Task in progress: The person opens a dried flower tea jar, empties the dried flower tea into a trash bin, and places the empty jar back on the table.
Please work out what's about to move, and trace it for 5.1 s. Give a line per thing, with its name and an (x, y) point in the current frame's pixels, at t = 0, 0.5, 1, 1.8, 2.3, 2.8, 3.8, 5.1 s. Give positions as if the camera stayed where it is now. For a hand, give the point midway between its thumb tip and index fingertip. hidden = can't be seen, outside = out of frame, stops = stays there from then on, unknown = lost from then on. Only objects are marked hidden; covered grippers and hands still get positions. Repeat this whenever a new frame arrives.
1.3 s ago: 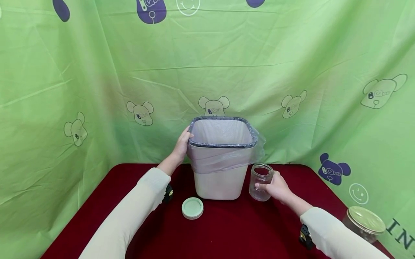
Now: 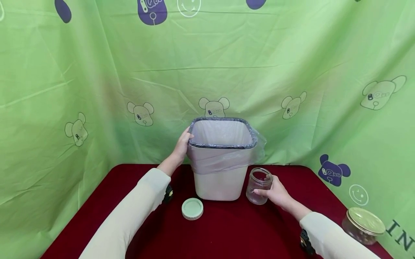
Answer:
right hand: (260, 185) (264, 183) (276, 172) (309, 157) (339, 167) (366, 184) (382, 214) (368, 232)

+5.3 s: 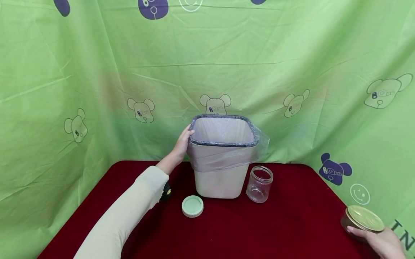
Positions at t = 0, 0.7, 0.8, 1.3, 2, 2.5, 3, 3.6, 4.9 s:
dried flower tea jar: (359, 226) (333, 211) (325, 209) (296, 204) (262, 206) (242, 210) (228, 215) (222, 215) (221, 214)
gold metal jar lid: (365, 218) (338, 204) (330, 202) (300, 197) (264, 198) (244, 202) (229, 206) (223, 207) (222, 206)
left hand: (196, 126) (193, 126) (191, 126) (184, 130) (185, 154) (198, 180) (213, 198) (221, 208) (224, 210)
right hand: (366, 230) (338, 212) (330, 211) (303, 206) (267, 208) (249, 212) (233, 216) (226, 217) (225, 216)

